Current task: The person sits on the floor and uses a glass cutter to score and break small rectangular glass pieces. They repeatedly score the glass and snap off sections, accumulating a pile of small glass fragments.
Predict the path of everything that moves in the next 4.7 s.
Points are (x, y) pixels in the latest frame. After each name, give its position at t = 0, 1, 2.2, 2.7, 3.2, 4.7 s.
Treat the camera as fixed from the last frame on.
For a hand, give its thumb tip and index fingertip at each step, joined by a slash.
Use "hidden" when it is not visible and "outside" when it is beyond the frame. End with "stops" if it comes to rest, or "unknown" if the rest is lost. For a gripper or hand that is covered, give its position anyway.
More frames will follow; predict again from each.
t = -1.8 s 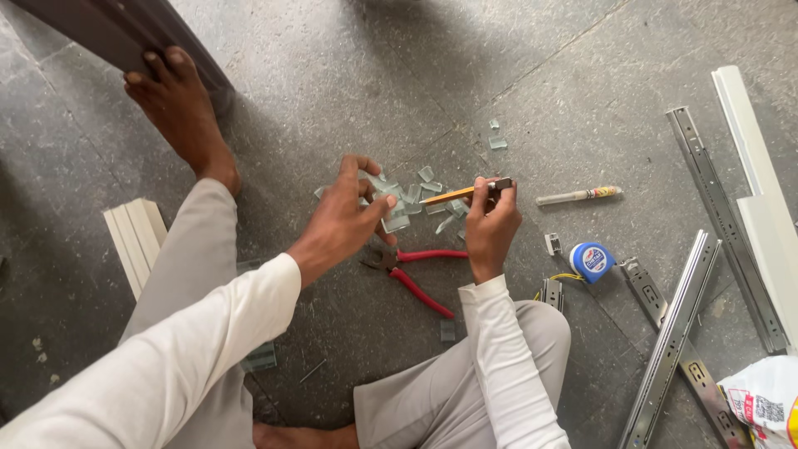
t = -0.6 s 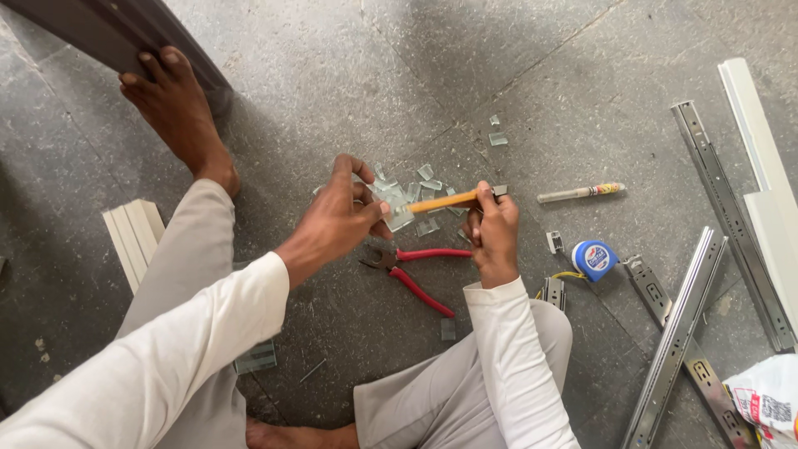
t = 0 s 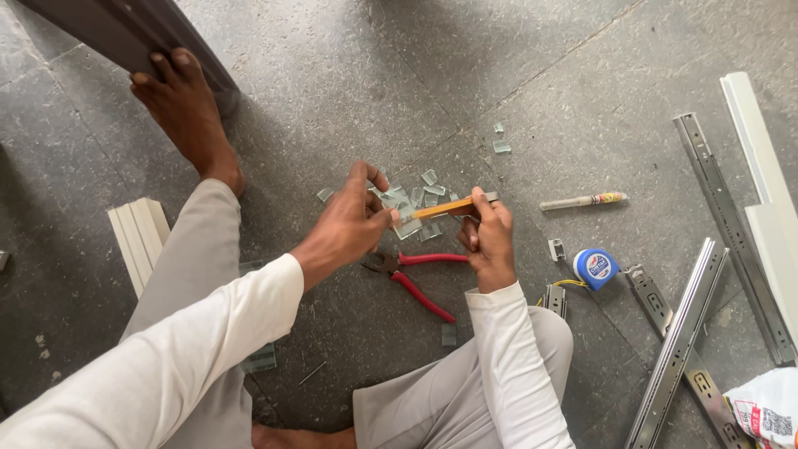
glass cutter with orange handle: (451, 207) (443, 193) (452, 199) (471, 152) (512, 149) (524, 173)
small striped glass strip: (403, 220) (387, 205) (388, 189) (411, 161) (455, 142) (453, 148)
left hand: (396, 214)/(384, 189) (379, 199)/(366, 173) (385, 185)/(370, 155) (408, 158)/(392, 129) (453, 138)/(438, 113) (452, 144)/(439, 123)
right hand: (481, 189)/(473, 204) (474, 177)/(466, 194) (479, 176)/(477, 189) (504, 142)/(497, 150) (528, 134)/(532, 145) (505, 155)/(522, 160)

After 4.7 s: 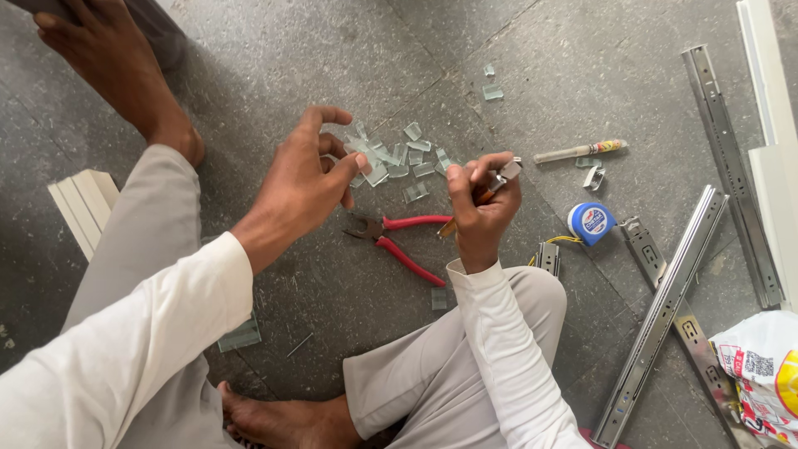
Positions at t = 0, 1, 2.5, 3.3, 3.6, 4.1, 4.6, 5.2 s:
glass cutter with orange handle: (481, 197) (451, 204) (565, 194) (446, 188) (409, 302) hidden hidden hidden
small striped glass strip: (368, 165) (344, 170) (268, 151) (204, 154) (182, 170) (151, 205) (133, 187) (169, 151)
small glass fragment: (587, 162) (587, 162) (548, 158) (440, 151) hidden hidden hidden hidden
left hand: (362, 161)/(344, 123) (336, 168)/(322, 135) (259, 149)/(242, 107) (191, 150)/(181, 121) (190, 185)/(179, 138) (135, 209)/(124, 149) (115, 192)/(103, 133) (158, 153)/(148, 104)
right hand: (453, 169)/(478, 177) (425, 179)/(438, 176) (521, 159)/(529, 146) (404, 191)/(416, 186) (338, 321)/(362, 306) (317, 311)/(340, 297) (300, 287)/(325, 262) (229, 233)/(235, 212)

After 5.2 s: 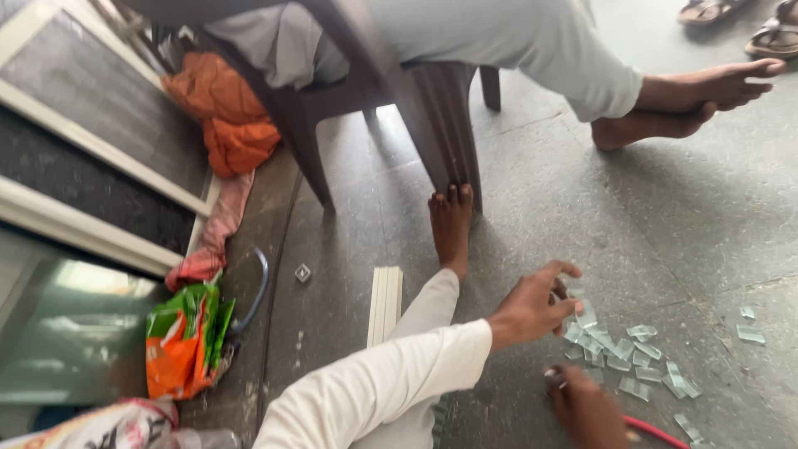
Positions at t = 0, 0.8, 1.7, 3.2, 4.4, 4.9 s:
glass cutter with orange handle: hidden hidden (635, 348) (660, 346) (668, 348) (671, 341)
small striped glass strip: (582, 309) (590, 303) (583, 308) (594, 310) (606, 313) (607, 311)
left hand: (582, 309)/(577, 276) (587, 295)/(581, 272) (576, 290)/(571, 293) (583, 294)/(575, 296) (593, 299)/(585, 300) (595, 298)/(586, 299)
right hand: (548, 378)/(554, 363) (598, 368)/(596, 372) (704, 361)/(663, 358) (704, 347)/(697, 359) (715, 346)/(708, 359) (728, 348)/(716, 361)

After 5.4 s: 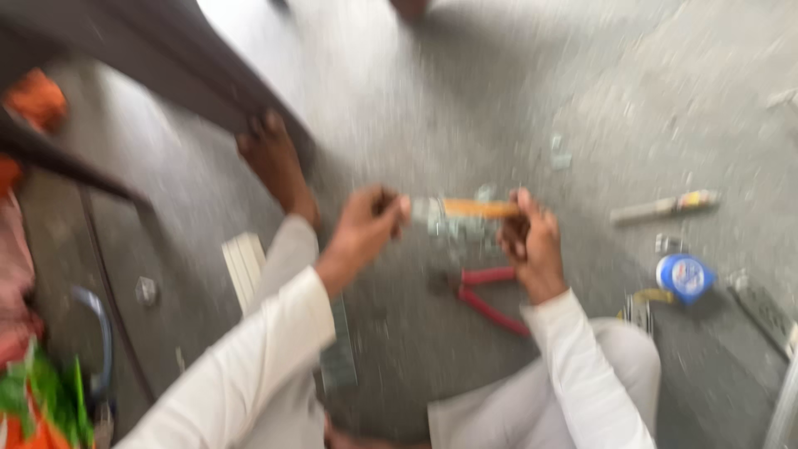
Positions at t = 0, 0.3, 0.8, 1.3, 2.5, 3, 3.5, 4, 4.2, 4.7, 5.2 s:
glass cutter with orange handle: (481, 208) (472, 203) (469, 207) (471, 207) (491, 192) (470, 201) (465, 191) (462, 204) (458, 208) (464, 211) (468, 203)
small striped glass strip: (424, 208) (411, 210) (409, 209) (408, 207) (414, 204) (406, 201) (396, 193) (395, 198) (399, 199) (402, 208) (409, 209)
left hand: (409, 204)/(406, 211) (395, 200)/(391, 206) (395, 204)/(391, 207) (393, 201)/(390, 204) (398, 197)/(394, 199) (393, 196)/(389, 199) (380, 192)/(377, 192) (378, 203)/(373, 186) (385, 207)/(385, 198) (390, 209)/(388, 207) (397, 213)/(394, 215)
right hand: (523, 195)/(509, 204) (510, 195)/(494, 194) (506, 198)/(491, 198) (514, 197)/(494, 204) (531, 189)/(512, 197) (510, 189)/(493, 198) (494, 192)/(491, 196) (480, 197)/(485, 199) (479, 196)/(480, 200) (506, 194)/(487, 205) (511, 188)/(489, 194)

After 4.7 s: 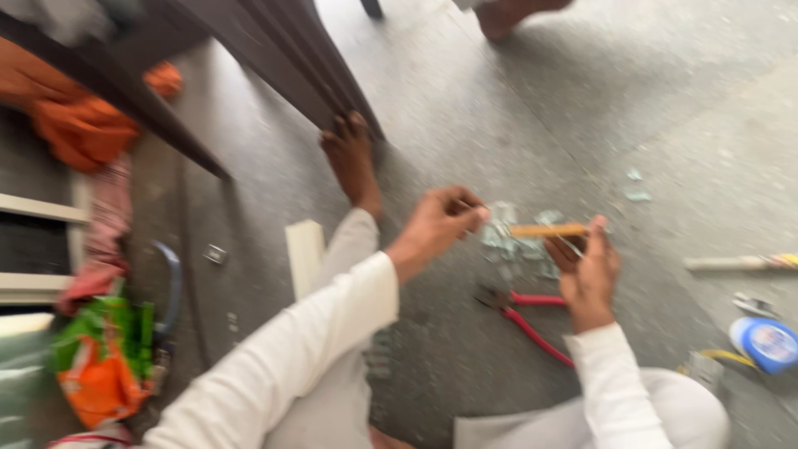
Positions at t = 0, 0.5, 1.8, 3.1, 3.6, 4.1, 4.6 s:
glass cutter with orange handle: (554, 231) (561, 223) (572, 225) (578, 223) (581, 223) stops
small striped glass strip: (497, 216) (504, 218) (513, 227) (524, 229) stops
left hand: (486, 214)/(482, 212) (492, 220)/(486, 222) (501, 230)/(492, 233) (513, 232)/(507, 232) (512, 230)/(504, 232) (515, 232)/(509, 233) (516, 236)/(508, 237)
right hand: (605, 220)/(580, 228) (614, 214)/(586, 217) (631, 212)/(600, 215) (635, 209)/(608, 214) (630, 211)/(604, 216) (639, 210)/(612, 217) (638, 215)/(611, 219)

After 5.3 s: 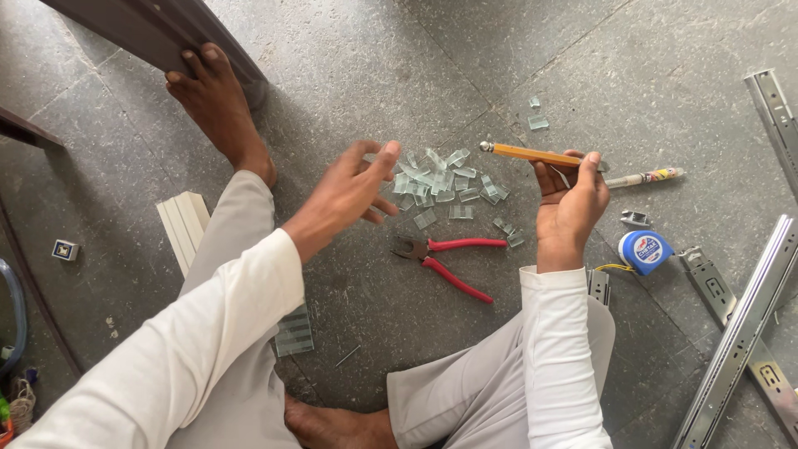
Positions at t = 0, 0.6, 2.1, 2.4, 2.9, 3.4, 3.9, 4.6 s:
glass cutter with orange handle: (544, 156) (567, 161) (569, 133) (580, 137) (575, 141) (574, 142) (564, 141) (521, 142)
left hand: (392, 152)/(379, 152) (388, 170)/(376, 196) (437, 123)/(452, 96) (470, 171)/(471, 157) (488, 211)/(517, 199) (434, 171)/(455, 147) (428, 172)/(451, 147) (429, 167)/(427, 165)
right hand: (601, 154)/(570, 155) (625, 163)/(593, 159) (617, 125)/(593, 121) (629, 133)/(606, 126) (623, 133)/(600, 128) (622, 128)/(596, 124) (610, 124)/(583, 123) (555, 123)/(538, 129)

